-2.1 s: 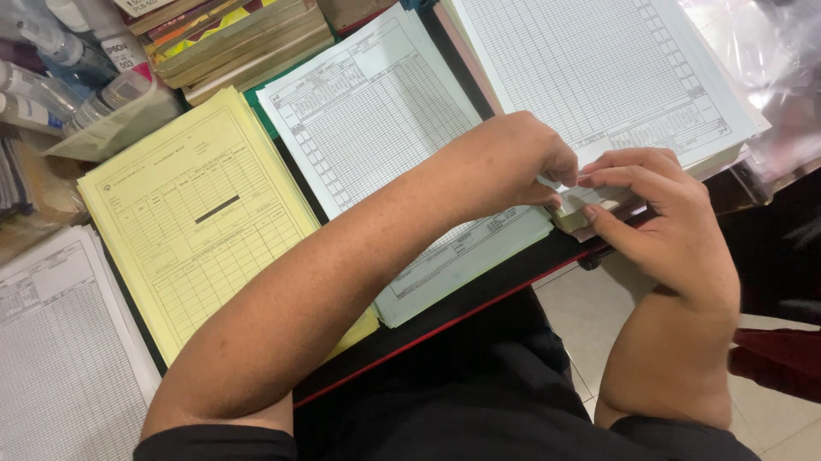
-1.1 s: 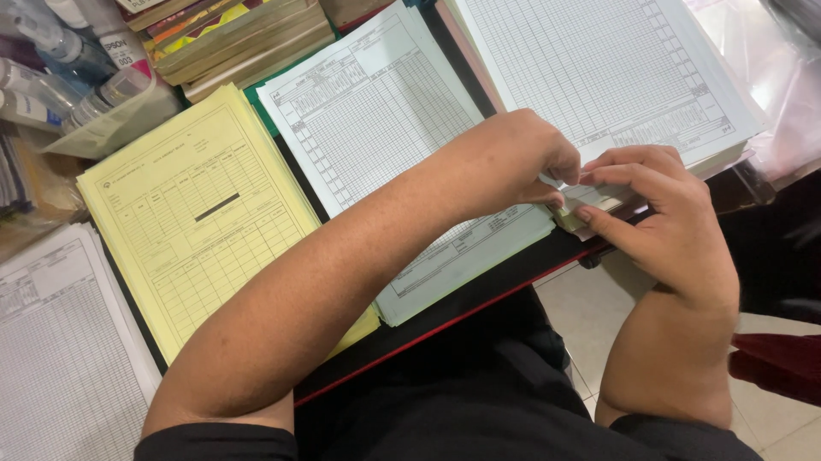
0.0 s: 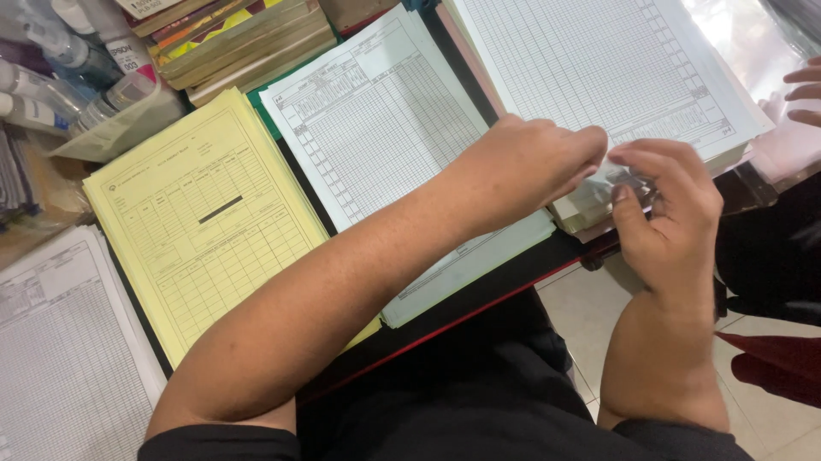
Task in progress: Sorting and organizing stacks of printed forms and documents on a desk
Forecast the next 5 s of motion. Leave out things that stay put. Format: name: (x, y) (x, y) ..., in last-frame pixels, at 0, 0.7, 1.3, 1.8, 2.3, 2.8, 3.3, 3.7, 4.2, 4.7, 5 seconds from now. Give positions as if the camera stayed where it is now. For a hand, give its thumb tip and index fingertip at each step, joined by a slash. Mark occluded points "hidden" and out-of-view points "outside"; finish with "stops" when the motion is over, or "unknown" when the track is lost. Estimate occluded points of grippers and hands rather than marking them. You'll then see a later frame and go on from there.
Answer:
pale green grid form: (600, 61) (530, 172) (254, 292) (346, 365) (345, 278) (388, 174) stops
white double-sided grid form: hidden (556, 62) (556, 62) (556, 62) (556, 62) (556, 62) (556, 62) (556, 62) (556, 62) (587, 47) (587, 46)
left hand: (590, 173)/(579, 168) (448, 184)/(462, 179) (297, 377)/(329, 346) (271, 392)/(201, 348) (250, 360)/(206, 337) (297, 352)/(280, 340) (304, 350)/(287, 337) (302, 349)/(290, 340) (309, 344)/(300, 332) stops
right hand: (627, 183)/(617, 167) (710, 220)/(690, 237) (359, 374)/(380, 291) (364, 283)/(365, 262) (424, 216)/(438, 195) (453, 122)/(429, 98) (447, 141)/(410, 85) (410, 267)/(386, 221) (527, 184)/(564, 128) (533, 207)/(561, 132) (562, 177)/(574, 176)

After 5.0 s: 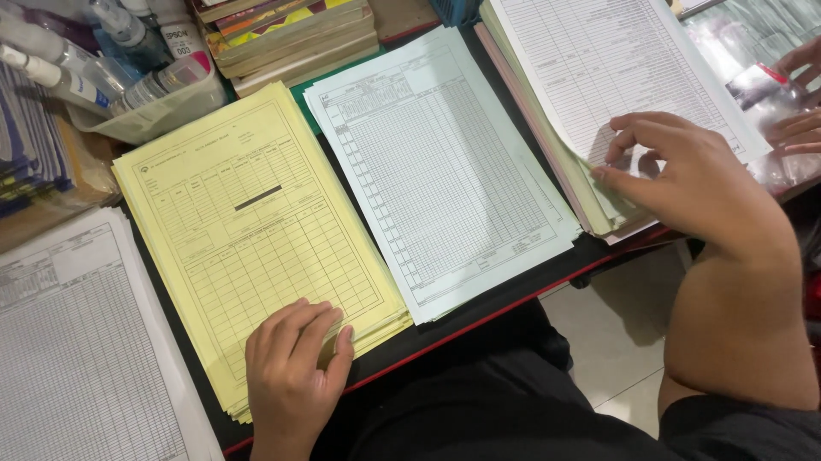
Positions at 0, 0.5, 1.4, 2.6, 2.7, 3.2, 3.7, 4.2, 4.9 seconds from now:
white double-sided grid form: (618, 61) (629, 55) (277, 268) (224, 311) (227, 310) (235, 305) (230, 300) (85, 404) outside
yellow printed form: hidden (623, 169) hidden (410, 268) (411, 268) (411, 269) (422, 307) (373, 184) (294, 214)
left hand: (346, 327)/(338, 314) (345, 326)/(338, 314) (378, 341)/(388, 330) (371, 361)/(373, 337) (371, 361)/(373, 337) (375, 352)/(371, 327) (349, 347)/(345, 335) outside outside
right hand: (600, 173)/(607, 174) (626, 184)/(631, 190) (440, 318)/(452, 320) (397, 345)/(406, 310) (397, 346)/(405, 310) (396, 345)/(408, 306) (414, 329)/(418, 312) (460, 181)/(469, 170) (278, 107)/(242, 77)

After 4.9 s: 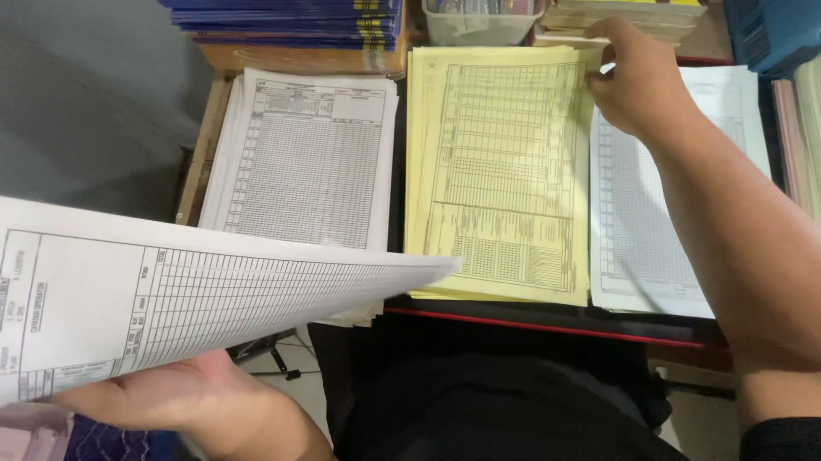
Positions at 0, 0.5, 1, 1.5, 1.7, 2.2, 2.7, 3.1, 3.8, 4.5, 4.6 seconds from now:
white double-sided grid form: (180, 295) (331, 307) (367, 298) (283, 188) (293, 195) (309, 188) (314, 178) stops
left hand: outside (140, 276)/(136, 259) (289, 287)/(261, 226) (244, 168)/(211, 124) (249, 163)/(231, 110) (286, 174)/(231, 118) (316, 227)/(295, 214) (391, 245)/(383, 226) (386, 250)/(386, 227) (368, 260)/(384, 227) (367, 260)/(384, 227)
right hand: (600, 78)/(591, 39) (416, 322)/(390, 248) (419, 309)/(422, 240) (539, 353)/(517, 306) (565, 347)/(545, 309) (561, 345)/(538, 342) outside outside outside outside outside

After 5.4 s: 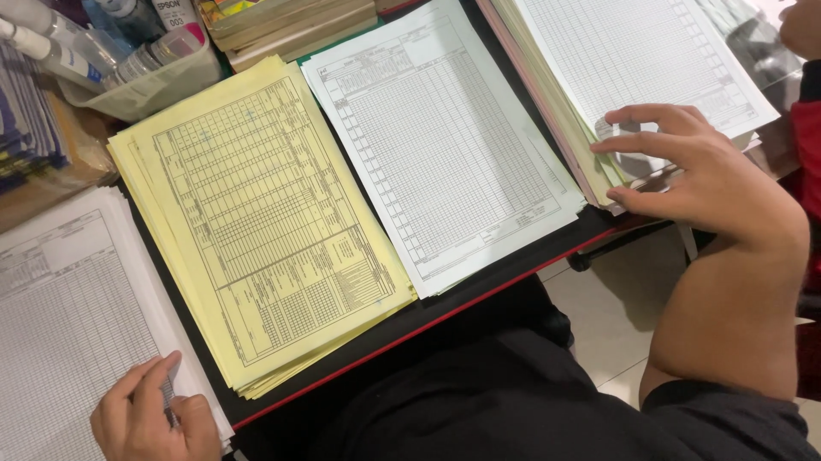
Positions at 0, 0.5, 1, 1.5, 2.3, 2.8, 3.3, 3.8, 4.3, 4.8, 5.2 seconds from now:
pale green grid form: (635, 51) (632, 51) (630, 50) (630, 51) (627, 51) (542, 73) (333, 258) (410, 270) (356, 259) (337, 261) (372, 209)
left hand: (172, 402)/(174, 355) (176, 399)/(174, 357) (176, 398)/(173, 358) (172, 400)/(173, 358) (173, 401)/(172, 359) (187, 387)/(176, 363) (258, 320)/(237, 325) outside/(343, 366) (333, 385)/(339, 375) (390, 345)/(395, 315) (398, 337)/(410, 317)
right hand: (614, 199)/(590, 162) (617, 202)/(597, 163) (627, 195)/(609, 152) (635, 186)/(599, 163) (623, 168)/(616, 142) (542, 179)/(532, 189) (470, 351)/(490, 358) (525, 148)/(543, 168) (508, 180)/(478, 137) (439, 348)/(420, 286) (466, 227)/(444, 182)

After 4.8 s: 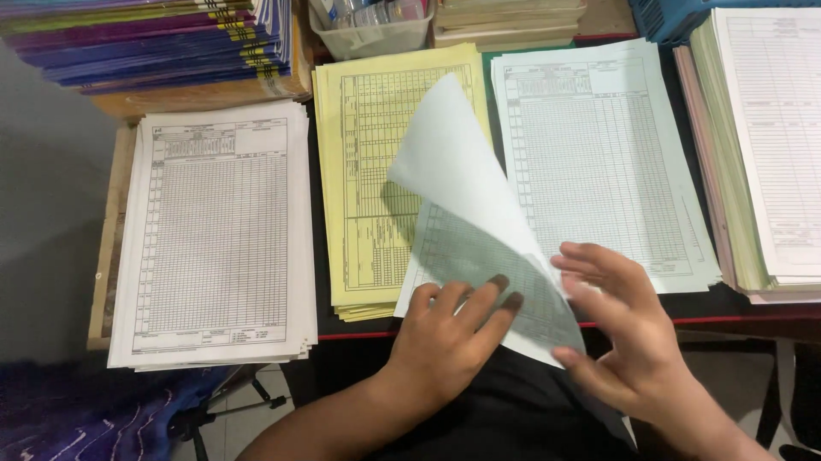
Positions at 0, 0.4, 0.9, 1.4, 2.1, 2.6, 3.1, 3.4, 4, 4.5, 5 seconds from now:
pale green grid form: (481, 230) (522, 200) (594, 166) (595, 166) (588, 174) stops
white checklist form: (776, 141) (776, 141) (776, 141) (776, 141) (776, 141) outside outside outside outside outside outside
left hand: (500, 322)/(511, 299) (508, 319)/(525, 306) (456, 302)/(464, 280) (456, 302)/(465, 279) (459, 307)/(460, 285) (460, 304)/(460, 283) (460, 305)/(460, 283) (461, 304)/(461, 283) (459, 303)/(461, 283) stops
right hand: (555, 340)/(571, 275) (603, 250)/(595, 202) (688, 207)/(679, 165) (683, 219)/(680, 171) (748, 227)/(783, 190) (766, 244)/(788, 214) (798, 249)/(772, 212) (797, 260)/(760, 213) (776, 264)/(749, 221) (772, 263)/(764, 222) outside

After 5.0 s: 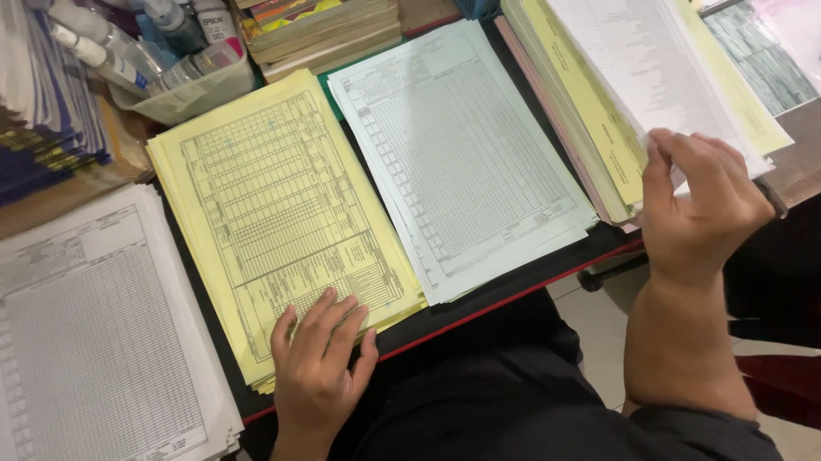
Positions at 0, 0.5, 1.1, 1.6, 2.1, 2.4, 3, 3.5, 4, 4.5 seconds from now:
white checklist form: (654, 70) (332, 272) (293, 261) (240, 296) (253, 289) (241, 308) (181, 350) (40, 394) (63, 374) (61, 375)
left hand: (368, 325)/(364, 315) (335, 347)/(321, 355) (259, 428)/(251, 420) (315, 441)/(299, 417) outside/(91, 457) outside outside outside outside outside
right hand: (646, 135)/(658, 135) outside/(459, 450) (507, 258)/(535, 240) (343, 361)/(314, 288) (331, 358)/(308, 289) (319, 373)/(295, 303) (301, 373)/(261, 334) (313, 379)/(268, 343) (318, 385)/(275, 350) (318, 386)/(277, 356)

